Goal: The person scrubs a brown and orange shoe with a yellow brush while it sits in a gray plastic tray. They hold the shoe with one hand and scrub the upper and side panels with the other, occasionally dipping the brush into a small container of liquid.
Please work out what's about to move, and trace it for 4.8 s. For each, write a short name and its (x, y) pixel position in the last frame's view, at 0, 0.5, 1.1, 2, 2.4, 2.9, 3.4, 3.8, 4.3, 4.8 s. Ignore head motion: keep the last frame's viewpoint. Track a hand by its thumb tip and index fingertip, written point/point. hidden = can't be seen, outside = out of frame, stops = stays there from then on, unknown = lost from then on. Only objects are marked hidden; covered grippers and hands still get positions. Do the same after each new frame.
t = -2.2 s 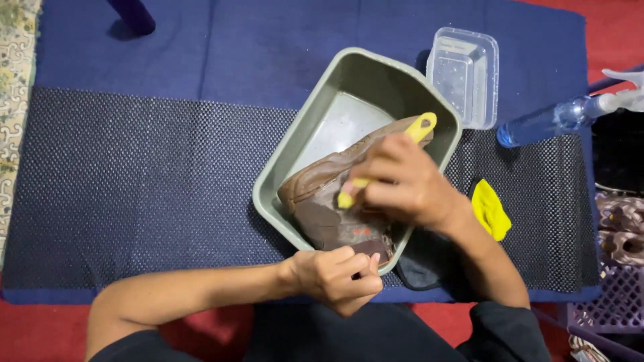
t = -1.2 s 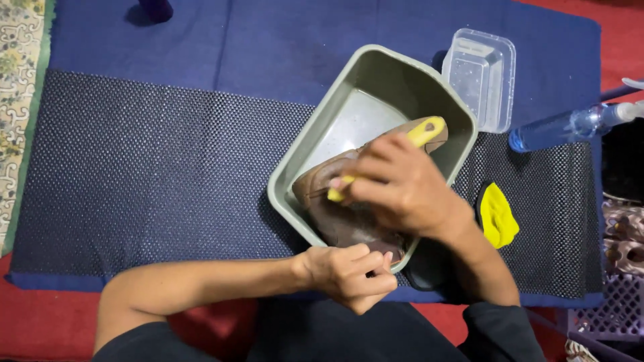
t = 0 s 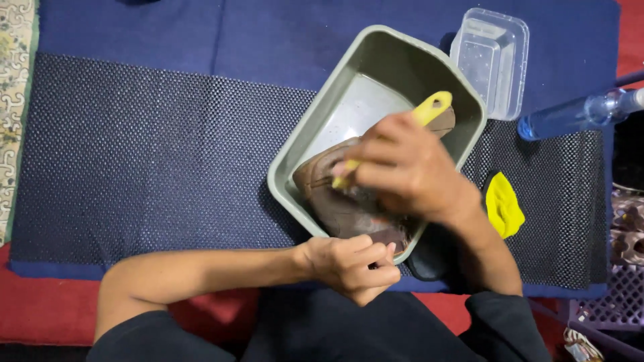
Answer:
yellow brush: (389, 141) (410, 146) (412, 146) (417, 153) (432, 138) (428, 134) (421, 138) (419, 129) (442, 118) (447, 118)
left hand: (392, 245)/(369, 268) (394, 248)/(371, 269) (393, 244)/(376, 261) (394, 247)/(377, 261) (395, 248)/(376, 262) (393, 247)/(373, 264) (393, 246)/(378, 261) stops
right hand: (352, 168)/(346, 171) (379, 167)/(374, 174) (367, 186)/(382, 186) (384, 193)/(371, 196) (388, 176)/(383, 176) (387, 151)/(379, 156) (394, 147)/(376, 162) (382, 142)/(387, 160) (410, 136)/(417, 148) (410, 139)/(408, 148)

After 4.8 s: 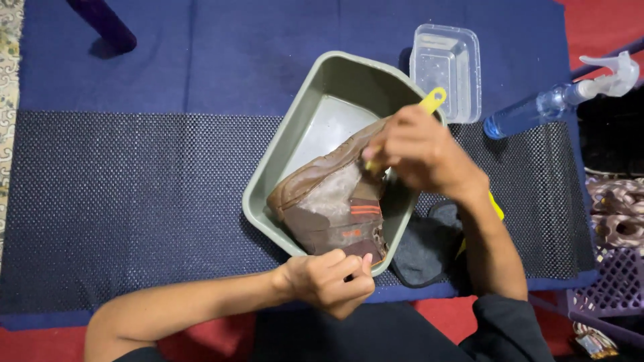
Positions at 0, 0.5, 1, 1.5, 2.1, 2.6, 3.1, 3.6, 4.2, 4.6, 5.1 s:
yellow brush: (404, 130) (406, 135) (396, 140) (400, 146) (415, 121) (409, 128) (409, 131) (403, 141) (415, 118) (402, 130) (396, 128)
right hand: (373, 153)/(372, 162) (376, 154)/(364, 161) (352, 169)/(357, 173) (364, 176)/(381, 175) (387, 134)/(386, 142) (375, 153)/(387, 160) (379, 161)/(373, 170) (369, 168)/(371, 177) (381, 134)/(380, 142) (374, 143)/(358, 157) (359, 150)/(362, 164)

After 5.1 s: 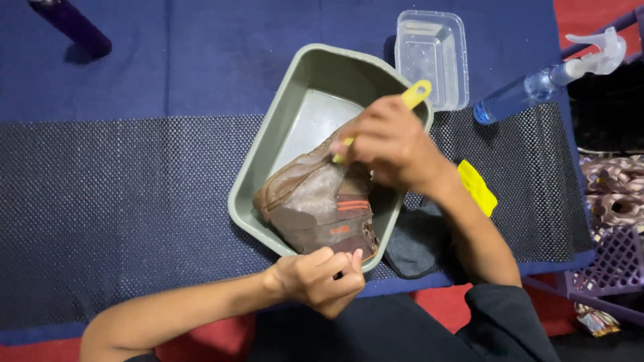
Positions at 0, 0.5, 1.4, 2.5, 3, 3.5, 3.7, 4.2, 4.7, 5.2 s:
brown and orange shoe: (326, 185) (327, 186) (327, 186) (327, 187) (322, 179) (318, 170) (319, 171) (321, 171) (326, 181) (324, 184)
yellow brush: (380, 123) (383, 121) (365, 159) (387, 125) (389, 129) (483, 84) (475, 84) (475, 84) (450, 98) (372, 135)
left hand: (361, 256)/(355, 262) (361, 256)/(353, 264) (361, 255)/(350, 269) (360, 255)/(350, 271) (364, 240)/(352, 240) (361, 232)/(344, 222) (360, 230)/(344, 220) (343, 219)/(344, 224) (342, 233)/(352, 242) (353, 239)/(344, 254)
right hand: (344, 146)/(349, 160) (376, 135)/(379, 158) (338, 211)/(326, 209) (351, 149)/(349, 146) (357, 148)/(361, 152) (447, 83)/(449, 60) (438, 81)/(440, 64) (439, 88)/(442, 67) (429, 102)/(429, 92) (351, 153)/(345, 166)

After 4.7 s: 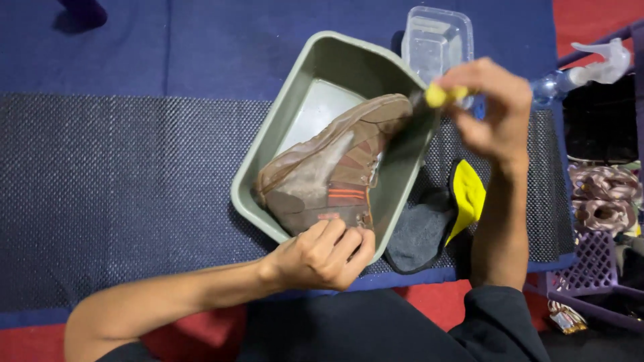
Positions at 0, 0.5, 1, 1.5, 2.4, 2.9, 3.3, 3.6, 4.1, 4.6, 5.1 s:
yellow brush: (461, 94) (381, 127) (384, 125) (376, 139) (370, 149) (378, 141) (383, 136) (383, 140) (390, 134) (395, 127) (399, 122)
left hand: (348, 225)/(357, 235) (361, 231)/(349, 246) (355, 237)/(356, 235) stops
right hand: (440, 97)/(440, 86) (359, 144)/(351, 157) (364, 151)/(363, 170) (358, 163)/(350, 183) (340, 179)/(340, 192) (360, 175)/(354, 187) (358, 163)/(363, 177) (358, 168)/(357, 185) (367, 158)/(368, 173) (373, 142)/(373, 160) (379, 133)/(373, 153)

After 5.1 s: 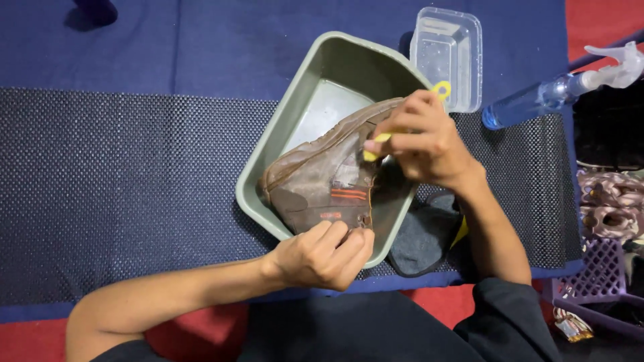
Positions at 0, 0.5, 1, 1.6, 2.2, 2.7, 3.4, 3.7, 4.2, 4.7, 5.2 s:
yellow brush: (406, 123) (407, 124) (397, 132) (409, 119) (405, 124) (408, 122) (413, 116) (409, 121) (407, 127) (404, 133) (391, 149)
right hand: (385, 134)/(378, 153) (383, 136)/(389, 157) (363, 150)/(365, 164) (385, 134)/(393, 155) (380, 144)/(383, 166) (381, 145)/(376, 157) (382, 141)/(382, 154) (383, 141)/(374, 155) (386, 142)/(367, 156) (381, 154)/(363, 167) (372, 172)/(351, 188)

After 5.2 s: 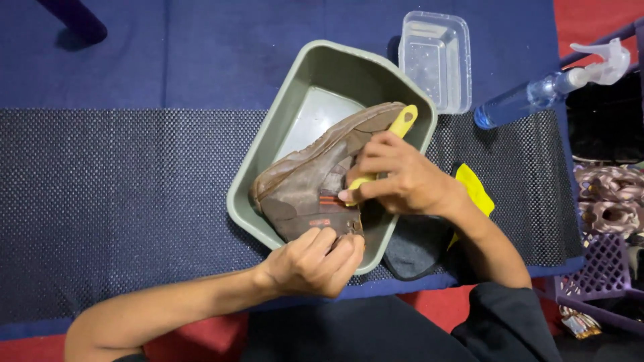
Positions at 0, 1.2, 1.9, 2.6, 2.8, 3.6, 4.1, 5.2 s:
yellow brush: (380, 157) (473, 79) (440, 94) (379, 162) (391, 146) (404, 133) (401, 136) (391, 144)
left hand: (358, 236)/(348, 246) (358, 238)/(348, 244) (347, 227)/(347, 232) (355, 227)/(342, 247) (355, 229)/(342, 248) (356, 228)/(338, 255) (356, 226)/(343, 243) (355, 230)/(348, 238)
right hand: (363, 180)/(342, 196) (441, 76)/(438, 52) (430, 97)/(418, 72) (365, 174)/(345, 188) (369, 166)/(361, 174) (374, 156)/(380, 164) (386, 155)/(373, 167) (378, 152)/(362, 164)

